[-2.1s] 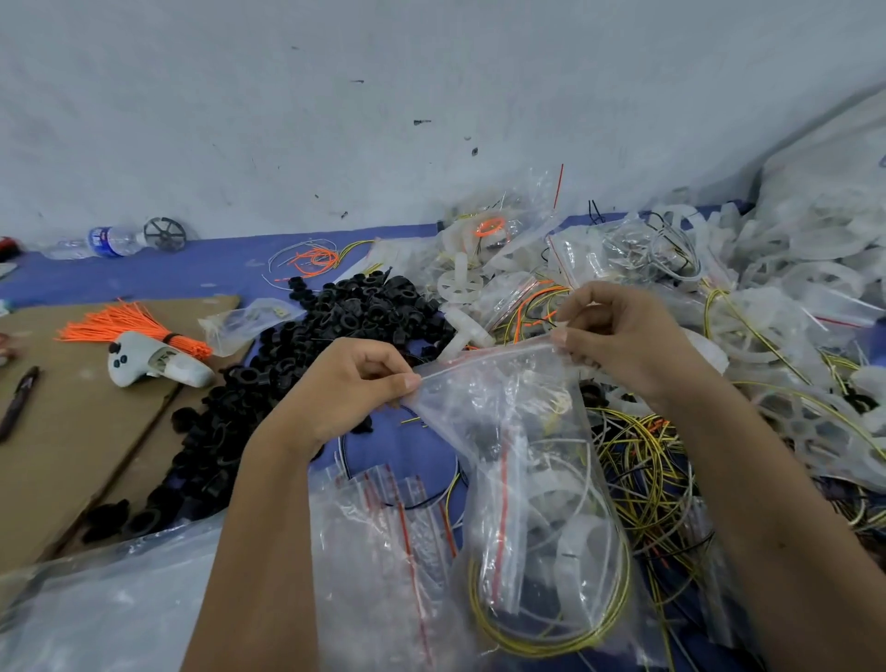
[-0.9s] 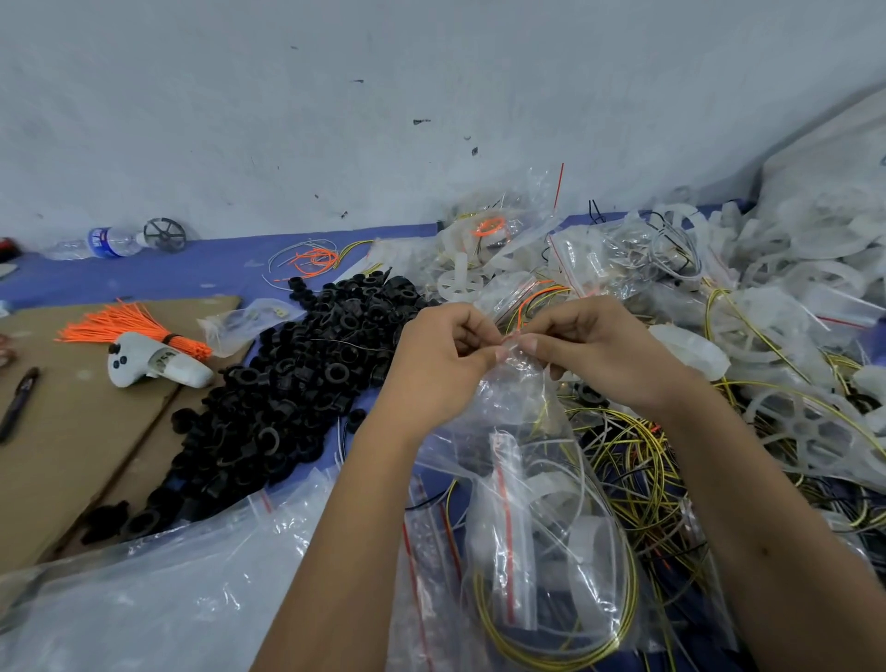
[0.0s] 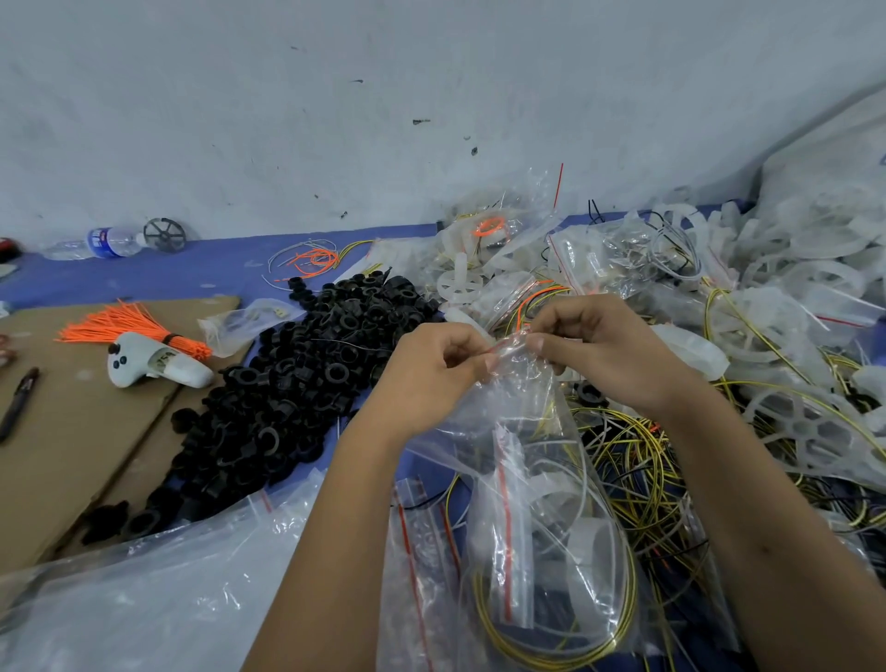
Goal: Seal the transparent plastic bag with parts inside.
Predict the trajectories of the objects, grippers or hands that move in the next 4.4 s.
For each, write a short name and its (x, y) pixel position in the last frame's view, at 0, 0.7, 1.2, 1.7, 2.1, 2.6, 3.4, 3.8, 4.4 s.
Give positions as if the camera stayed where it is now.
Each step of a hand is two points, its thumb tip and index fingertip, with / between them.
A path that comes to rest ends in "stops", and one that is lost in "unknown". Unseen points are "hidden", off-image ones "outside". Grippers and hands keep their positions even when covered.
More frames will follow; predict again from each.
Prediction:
left hand: (491, 361)/(491, 372) (492, 363)/(485, 370) (490, 366)/(481, 372) (490, 372)/(485, 377) (483, 371)/(472, 377) (466, 373)/(463, 380) (460, 367)/(454, 365) (467, 364)/(469, 364) (467, 369)/(457, 374)
right hand: (528, 342)/(533, 353) (511, 354)/(511, 360) (502, 365)/(506, 365) (499, 375)/(495, 368) (499, 376)/(493, 368) (501, 379)/(501, 374) (485, 373)/(481, 365) (483, 373)/(481, 368) (503, 376)/(504, 367)

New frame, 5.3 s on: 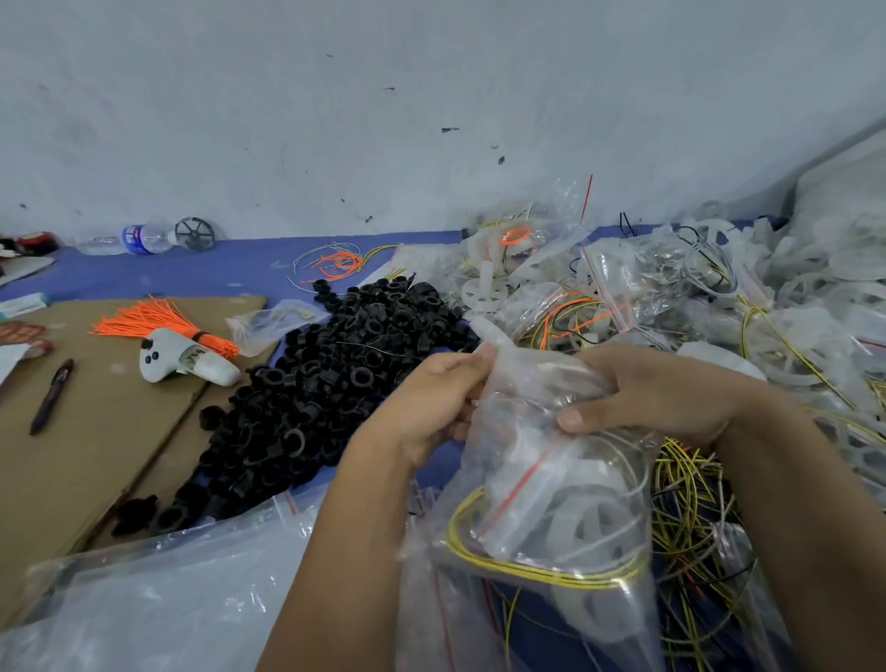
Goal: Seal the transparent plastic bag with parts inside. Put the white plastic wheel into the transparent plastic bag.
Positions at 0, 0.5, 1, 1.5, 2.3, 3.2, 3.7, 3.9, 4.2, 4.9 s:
clear zip bag with parts and yellow wire: (551, 496) (491, 233) (476, 229) stops
clear zip bag with red strip: hidden hidden (386, 621) (388, 566) (406, 644) (479, 485) (404, 491) (398, 495) (392, 494) (403, 477)
left hand: (493, 343)/(512, 382) (372, 310)/(414, 334) (329, 279)/(370, 301) (365, 288)/(392, 322) (355, 288)/(381, 319) (395, 393)/(390, 406) (531, 420)/(479, 434) (478, 417)/(468, 434) (475, 416)/(476, 422) (443, 387)/(436, 398)
right hand: (560, 427)/(546, 417) (527, 205)/(529, 208) (404, 575)/(454, 532) (392, 488)/(466, 476) (361, 626)/(400, 595) (528, 402)/(538, 397) (480, 388)/(485, 409) (495, 374)/(491, 393) (472, 392)/(477, 422) (523, 409)/(521, 394)

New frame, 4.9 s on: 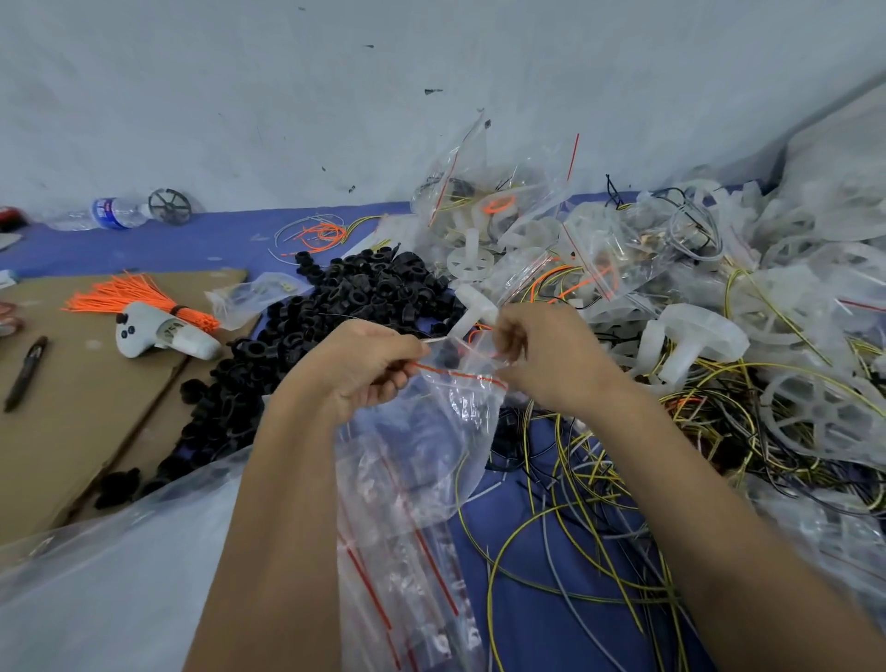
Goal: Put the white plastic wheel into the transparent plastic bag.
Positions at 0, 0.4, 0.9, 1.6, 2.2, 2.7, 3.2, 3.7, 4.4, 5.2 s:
clear zip bag with red strip: (388, 443) (387, 442) (408, 434) (418, 443) (406, 439) (355, 373) (348, 368) (386, 382) (414, 391) (420, 397)
white plastic wheel: (702, 334) (702, 334) (702, 334) (672, 309) (534, 372) (493, 374) hidden hidden (386, 401) (417, 406)
left hand: (427, 354)/(419, 365) (431, 361)/(421, 370) (437, 361)/(424, 365) (500, 357)/(490, 364) (466, 347)/(465, 351) (475, 326)/(469, 334) (468, 319)/(465, 323) (480, 317)/(474, 324) (512, 326)/(505, 334) (469, 338)/(473, 348)
right hand: (508, 375)/(505, 359) (487, 418)/(462, 414) (479, 371)/(491, 367) (661, 293)/(649, 275) (524, 345)/(528, 342) (484, 360)/(491, 361) (476, 349)/(475, 340) (449, 387)/(440, 386) (636, 307)/(636, 302) (562, 284)/(555, 295)

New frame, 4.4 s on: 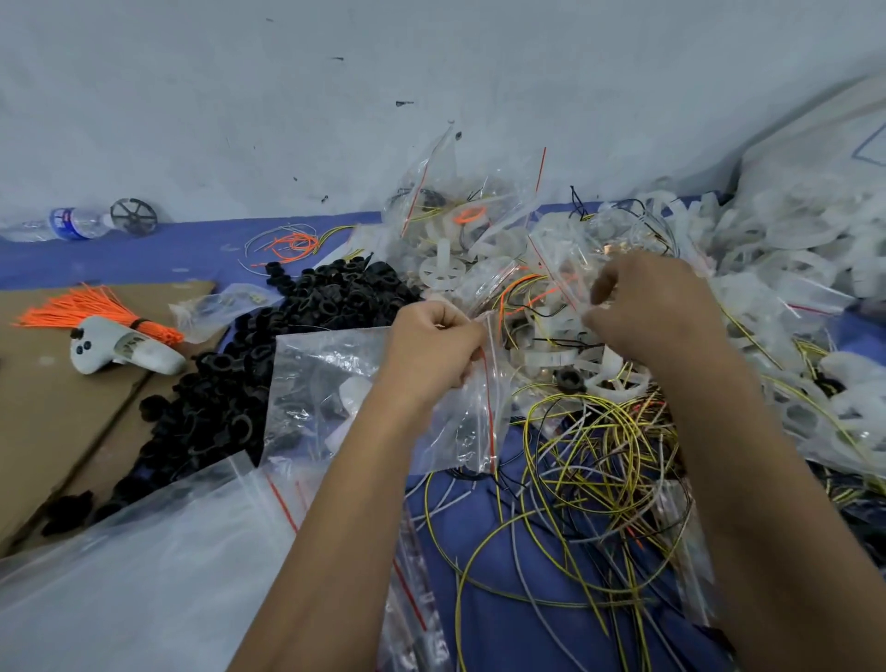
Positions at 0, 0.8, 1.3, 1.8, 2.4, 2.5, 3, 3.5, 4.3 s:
clear zip bag with red strip: (381, 402) (387, 408) (378, 395) (385, 396) (380, 398) (369, 399) (357, 404) (351, 402) (372, 402)
white plastic wheel: (353, 413) (386, 417) (386, 412) (378, 413) (350, 410) hidden hidden hidden (338, 416)
white plastic wheel: hidden (476, 298) (440, 387) (422, 389) (384, 375) (384, 399) hidden hidden (379, 386)
left hand: (479, 334)/(472, 343) (437, 347)/(441, 357) (438, 325)/(440, 329) (452, 308)/(442, 328) (375, 294)/(364, 331) (432, 298)/(406, 343) (435, 354)/(436, 374) (433, 337)/(435, 354) (470, 355)/(475, 373)
right hand: (598, 314)/(599, 310) (525, 293)/(519, 303) (462, 349)/(477, 362) (446, 340)/(452, 346) (420, 364)/(415, 359) (436, 373)/(431, 380) (413, 435)/(418, 420) (401, 427)/(407, 406) (539, 332)/(530, 298)

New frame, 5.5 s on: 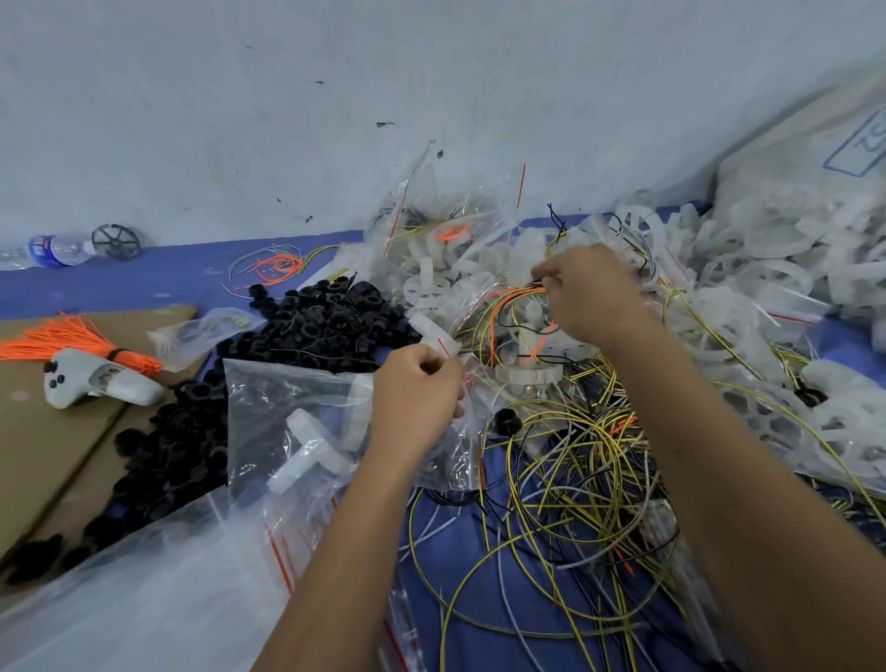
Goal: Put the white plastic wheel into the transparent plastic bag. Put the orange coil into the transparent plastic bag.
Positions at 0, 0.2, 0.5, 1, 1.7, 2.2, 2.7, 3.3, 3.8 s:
orange wire coil: (516, 313) (516, 313) (516, 313) (518, 310) (540, 335) (533, 329) (526, 329) (534, 290) (539, 337)
grey-white wire coil: hidden hidden hidden hidden hidden hidden (542, 348) (542, 340) (534, 366)
left hand: (446, 366)/(447, 384) (446, 368)/(446, 385) (447, 369)/(447, 387) (442, 369)/(443, 386) (439, 366)/(442, 383) (441, 367)/(443, 385) (442, 367)/(446, 387) (440, 334)/(441, 365) (499, 364)/(501, 375)
right hand: (554, 277)/(537, 279) (556, 258)/(522, 243) (539, 287)/(534, 281) (550, 292)/(552, 290) (560, 329)/(541, 305) (600, 322)/(577, 320) (559, 318)/(552, 326) (541, 293)/(537, 313) (529, 346)/(528, 362)

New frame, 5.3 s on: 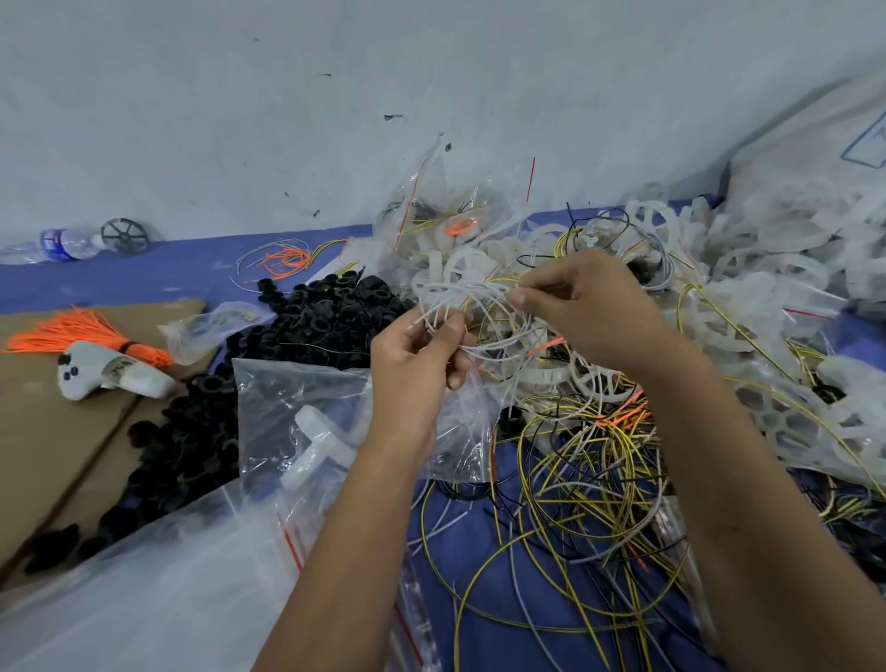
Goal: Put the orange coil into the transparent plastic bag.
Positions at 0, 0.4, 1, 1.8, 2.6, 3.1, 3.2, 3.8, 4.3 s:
clear zip bag with red strip: (357, 423) (357, 423) (357, 423) (373, 404) (356, 407) (376, 398) (377, 399) (413, 380) (406, 396)
white plastic wheel: (323, 442) (323, 442) (323, 442) (337, 447) (315, 430) (330, 422) (330, 423) (357, 424) (360, 430)
white plastic wheel: (364, 410) (364, 410) (364, 410) (379, 418) hidden hidden hidden (380, 380) (387, 383)
grey-white wire coil: (478, 319) (474, 309) (552, 222) (495, 250) hidden hidden hidden (436, 373) (426, 388)
left hand: (457, 323)/(467, 321) (459, 308)/(472, 305) (477, 333)/(448, 355) (398, 345)/(402, 350) (451, 325)/(452, 326) (449, 313)/(449, 320) (459, 319)/(460, 322) (349, 293)/(367, 319) (376, 351)/(375, 368)
right hand: (514, 290)/(522, 314) (484, 302)/(496, 320) (575, 222)/(554, 249) (512, 254)/(487, 273) (470, 359)/(448, 374) (432, 409)/(428, 406) (433, 406)/(426, 383) (459, 374)/(443, 364) (457, 390)/(443, 385)

